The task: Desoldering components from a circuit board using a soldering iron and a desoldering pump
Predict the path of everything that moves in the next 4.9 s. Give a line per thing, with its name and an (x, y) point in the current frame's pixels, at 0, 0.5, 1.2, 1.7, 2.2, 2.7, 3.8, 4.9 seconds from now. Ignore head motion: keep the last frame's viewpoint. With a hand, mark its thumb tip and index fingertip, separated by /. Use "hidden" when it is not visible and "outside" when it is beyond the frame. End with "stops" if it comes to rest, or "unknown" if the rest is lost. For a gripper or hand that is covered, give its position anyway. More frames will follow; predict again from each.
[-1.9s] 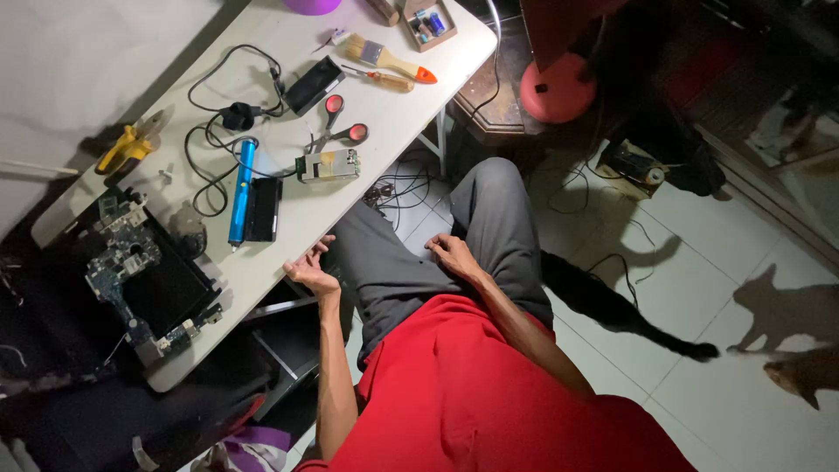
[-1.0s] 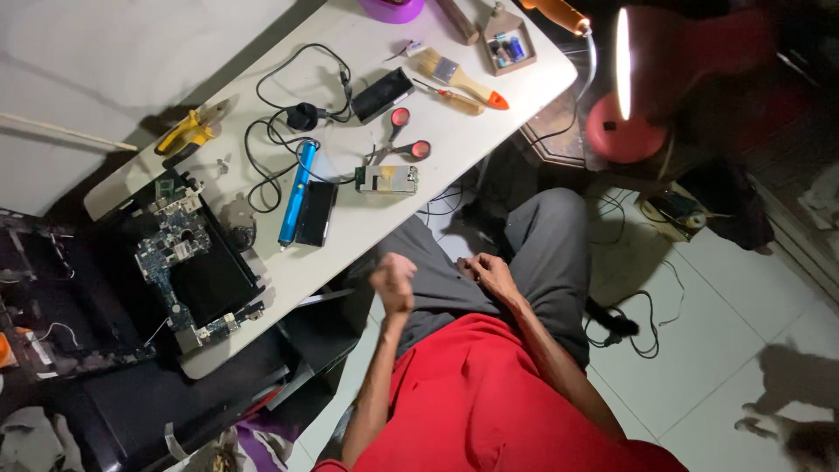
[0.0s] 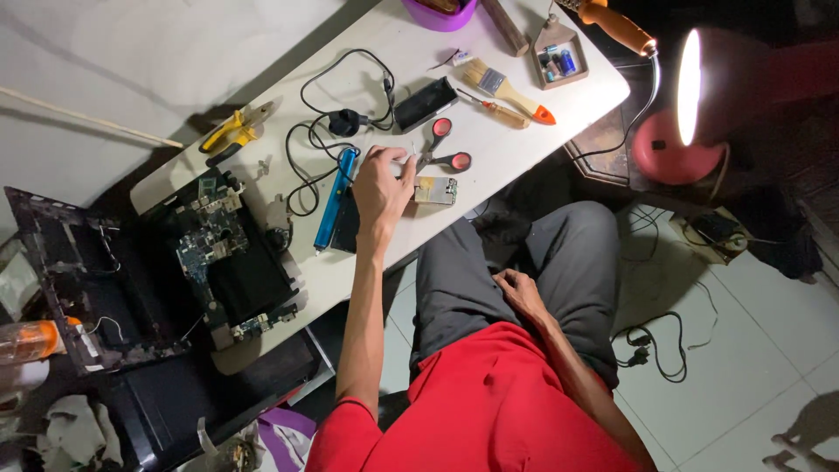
small circuit board with metal shield: (429, 190) (429, 190) (439, 199) (440, 198) (440, 198) (446, 184) stops
blue desoldering pump: (336, 199) (336, 199) (336, 199) (336, 199) (336, 199) (336, 199) (343, 185) (299, 175)
orange-handled soldering iron: (608, 21) (608, 21) (608, 21) (608, 21) (608, 21) (608, 21) (606, 15) (608, 41)
left hand: (414, 160)/(406, 159) (450, 205)/(434, 170) (446, 211)/(447, 185) (450, 209)/(449, 187) (449, 210)/(449, 183) (460, 202)/(453, 171) (337, 188)/(336, 185) (300, 184)/(294, 168)
right hand: (493, 277)/(496, 284) (495, 277)/(495, 282) (495, 280)/(496, 284) (493, 280)/(496, 287) (492, 282)/(491, 283) (513, 228)/(510, 236) (592, 33)/outside (592, 49)/(599, 23)

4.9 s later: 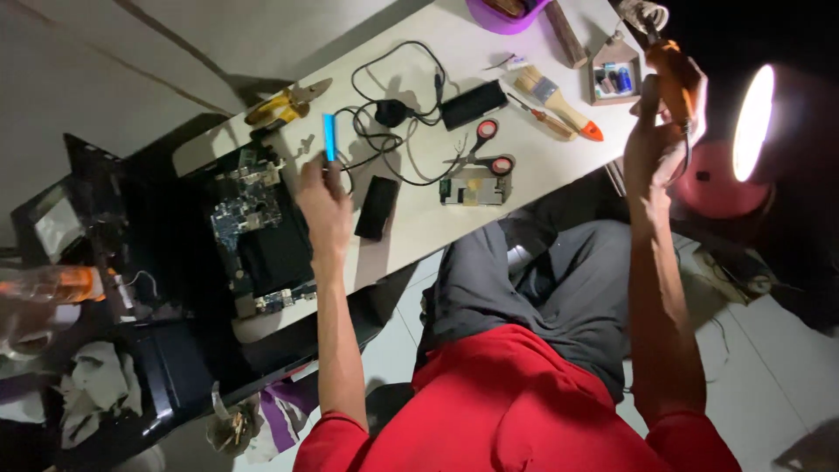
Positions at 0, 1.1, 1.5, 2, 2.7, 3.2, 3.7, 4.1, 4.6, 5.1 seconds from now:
small circuit board with metal shield: (472, 191) (472, 191) (472, 191) (475, 200) (495, 198) (497, 199) (502, 199) stops
blue desoldering pump: (330, 160) (450, 133) (463, 124) (469, 169) (499, 186) (501, 188) (501, 188) (495, 182) (488, 116) (487, 120)
orange-handled soldering iron: (671, 72) (596, 245) (604, 244) (605, 245) (624, 250) (612, 250) (607, 253) (604, 251) (602, 244) (603, 242)
left hand: (335, 169)/(331, 154) (444, 115)/(447, 96) (455, 109)/(472, 90) (474, 221)/(459, 187) (483, 209)/(489, 181) (483, 205)/(494, 184) (488, 211)/(500, 182) (493, 210)/(494, 177) (483, 108)/(503, 93) (481, 106)/(486, 87)
right hand: (647, 76)/(659, 52) (580, 253)/(601, 238) (584, 256)/(601, 241) (578, 252)/(594, 238) (592, 254)/(606, 245) (583, 254)/(604, 234) (588, 253)/(602, 235) (584, 254)/(601, 237) (582, 252)/(594, 234) (583, 251)/(593, 234)

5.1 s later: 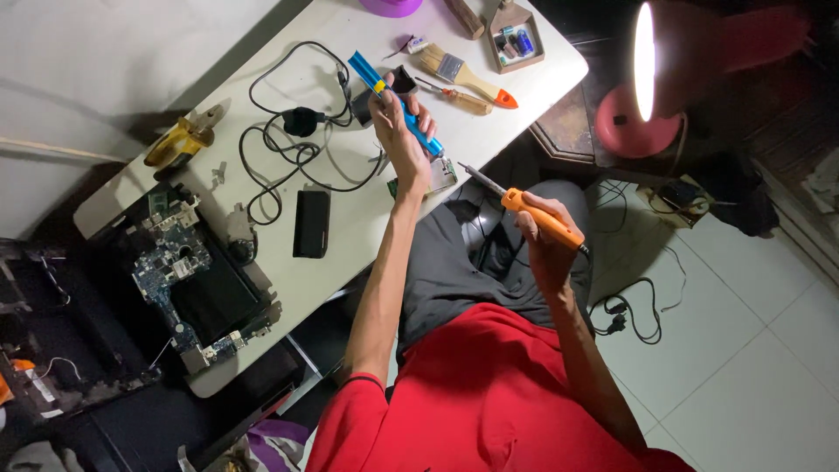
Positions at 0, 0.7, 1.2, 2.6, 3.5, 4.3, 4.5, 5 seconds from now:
right hand: (520, 216)/(526, 198) (513, 208)/(519, 193) stops

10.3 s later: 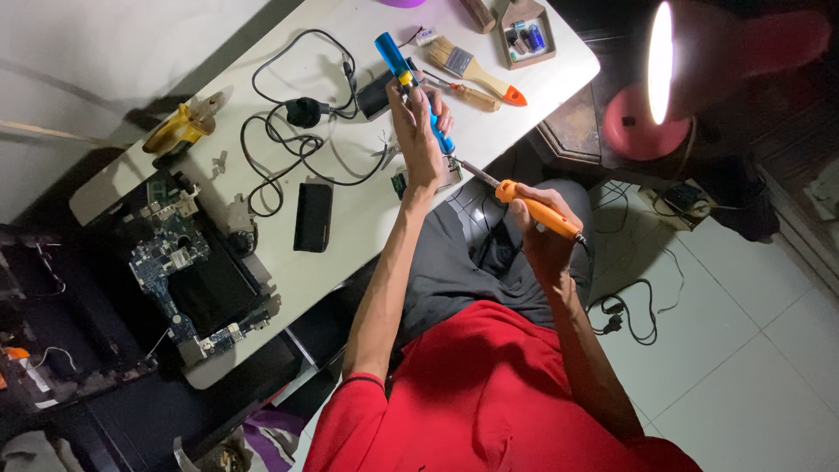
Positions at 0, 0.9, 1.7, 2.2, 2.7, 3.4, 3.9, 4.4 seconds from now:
blue desoldering pump: (416, 96) (391, 108) (392, 94) (400, 103) (418, 105) (413, 103) (420, 124) (425, 129)
orange-handled soldering iron: (518, 199) (557, 216) (550, 216) (549, 215) (548, 214) (548, 212) (524, 179) (517, 177)
left hand: (417, 89)/(425, 80) (336, 95)/(394, 123) (348, 71)/(395, 72) (337, 70)/(391, 123) (367, 64)/(405, 118) (381, 77)/(407, 89) (375, 96)/(413, 108) (383, 100)/(417, 112)
right hand: (513, 203)/(521, 190) (551, 222)/(559, 208) (546, 224)/(555, 207) (543, 224)/(554, 206) (542, 223)/(553, 205) (542, 221)/(553, 204) (479, 197)/(505, 182) (490, 189)/(502, 184)

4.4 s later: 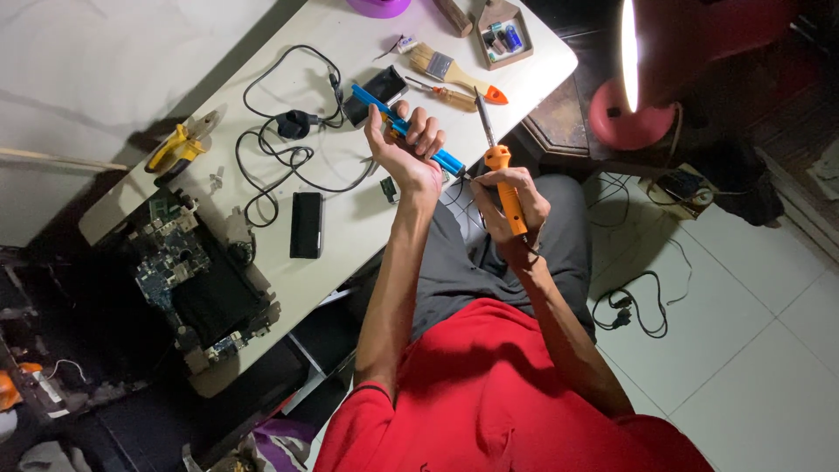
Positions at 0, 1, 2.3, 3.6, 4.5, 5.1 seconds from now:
blue desoldering pump: (408, 130) (385, 100) (391, 100) (398, 99) stops
orange-handled soldering iron: (501, 170) (524, 188) (512, 198) stops
left hand: (365, 105)/(398, 114) (373, 98)/(376, 67) (386, 97)/(385, 69) (397, 96)/(393, 63) (400, 98)/(397, 64) (401, 94)/(410, 77)
right hand: (475, 183)/(486, 178) (520, 196)/(528, 178) (511, 200)/(515, 191) stops

